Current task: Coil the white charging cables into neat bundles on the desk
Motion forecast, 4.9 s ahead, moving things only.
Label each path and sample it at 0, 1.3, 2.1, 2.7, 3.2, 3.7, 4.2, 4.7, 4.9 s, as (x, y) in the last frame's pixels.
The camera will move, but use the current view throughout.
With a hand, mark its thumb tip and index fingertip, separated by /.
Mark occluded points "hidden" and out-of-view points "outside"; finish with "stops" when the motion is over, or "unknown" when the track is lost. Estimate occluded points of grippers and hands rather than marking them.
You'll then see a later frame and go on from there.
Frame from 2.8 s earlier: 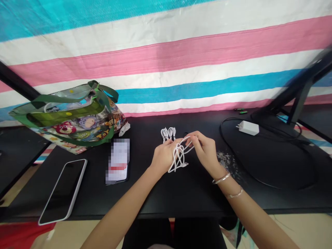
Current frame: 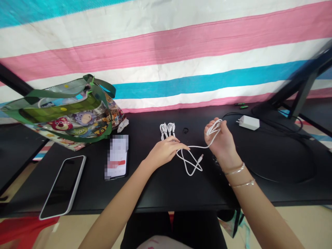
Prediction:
white charging cable: (201, 144) (177, 149) (186, 140) (185, 136) (191, 133) (188, 134) (189, 137) (189, 139) (188, 141)
left hand: (176, 148)/(188, 150) (176, 137)/(178, 139) (178, 139)/(180, 140) (177, 146)/(180, 134) (185, 148)/(184, 146) (166, 130)/(170, 142) (173, 142)/(182, 150) (174, 147)/(188, 153) (183, 150)/(191, 155)
right hand: (223, 118)/(211, 125) (187, 131)/(174, 136) (194, 117)/(190, 125) (190, 117)/(191, 120) (198, 110)/(199, 117) (200, 110)/(201, 120) (196, 112)/(198, 120) (194, 113)/(196, 120) (192, 112)/(193, 121)

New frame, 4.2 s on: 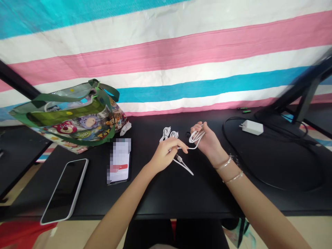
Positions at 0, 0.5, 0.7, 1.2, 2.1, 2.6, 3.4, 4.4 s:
white charging cable: (193, 142) (193, 143) (192, 145) (182, 142) (184, 144) (187, 143) stops
left hand: (176, 146)/(186, 155) (177, 151)/(191, 158) (187, 155)/(195, 160) (175, 140)/(181, 135) (180, 146)/(179, 135) (178, 145)/(182, 133) (179, 149)/(183, 134) (178, 146)/(183, 135)
right hand: (199, 116)/(201, 124) (198, 117)/(199, 124) (196, 117)/(197, 126) (183, 128)/(180, 133) (187, 127)/(186, 134) (190, 123)/(187, 131) (202, 118)/(190, 135) (195, 117)/(190, 133)

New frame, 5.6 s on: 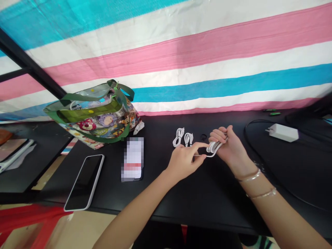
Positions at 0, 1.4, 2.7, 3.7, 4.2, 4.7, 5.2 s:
white charging cable: (214, 147) (203, 147) (205, 147) (208, 148) (208, 147) (210, 143) (210, 141)
left hand: (201, 155)/(208, 147) (197, 145)/(200, 134) (193, 151)/(197, 143) (203, 155)/(205, 148) (204, 157)/(205, 151) (205, 152)/(203, 147) (205, 152)/(201, 145)
right hand: (225, 117)/(226, 132) (215, 124)/(205, 135) (210, 123)/(210, 136) (209, 126)/(214, 138) (208, 119)/(210, 132) (211, 122)/(210, 126) (209, 122)/(209, 132)

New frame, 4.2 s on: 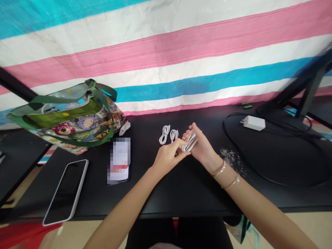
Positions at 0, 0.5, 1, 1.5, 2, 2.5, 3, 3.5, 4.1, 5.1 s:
white charging cable: (189, 142) (190, 138) (191, 136) (191, 137) (188, 133) (179, 128) (181, 129) (182, 129) (187, 134) (189, 137)
left hand: (187, 152)/(188, 146) (186, 147)/(185, 142) (187, 148)/(183, 141) (190, 142)/(186, 151) (179, 134)/(176, 148) (172, 129)/(168, 143) (174, 132)/(172, 145) (174, 131)/(172, 145) (179, 134)/(176, 148) (188, 141)/(186, 136)
right hand: (188, 116)/(191, 128) (189, 118)/(190, 123) (188, 118)/(189, 128) (193, 117)/(190, 130) (190, 118)/(185, 126) (185, 123)/(180, 127) (185, 125)/(180, 132) (183, 126)/(182, 130) (188, 123)/(181, 126) (194, 121)/(188, 132)

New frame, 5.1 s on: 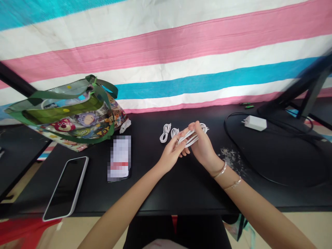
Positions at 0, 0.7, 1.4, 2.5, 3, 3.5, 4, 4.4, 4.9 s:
white charging cable: (191, 136) (192, 136) (190, 138) (167, 126) (168, 127) (170, 128) (170, 128) stops
left hand: (190, 140)/(187, 134) (193, 141)/(191, 142) (190, 142)/(190, 143) (161, 125)/(163, 132) (161, 127)/(164, 133) (163, 129)/(166, 133) (163, 128)/(166, 133) (164, 127)/(166, 133) (166, 129)/(169, 133)
right hand: (196, 119)/(190, 130) (195, 118)/(190, 129) (187, 125)/(185, 137) (193, 126)/(189, 128) (190, 132)/(187, 133) (190, 133)/(189, 133) (190, 131)/(187, 134) (190, 131)/(186, 133) (185, 133)/(184, 135)

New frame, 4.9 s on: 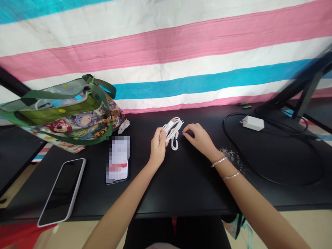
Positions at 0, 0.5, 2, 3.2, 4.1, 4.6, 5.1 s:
white charging cable: (172, 129) (176, 131) (185, 136) (178, 133) (175, 133) stops
small black cable tie: (184, 133) hidden hidden (172, 132) (172, 135) (175, 136) (175, 136)
left hand: (166, 129)/(168, 134) (172, 129)/(171, 136) (180, 135)/(181, 133) (173, 130)/(175, 130) (169, 135)/(173, 132) (171, 138)/(174, 135) (171, 138)/(174, 135)
right hand: (184, 133)/(183, 136) (178, 134)/(179, 136) (177, 135)/(184, 133) (174, 141)/(171, 148) (176, 137)/(173, 141) (176, 137)/(173, 135) (177, 137)/(175, 136)

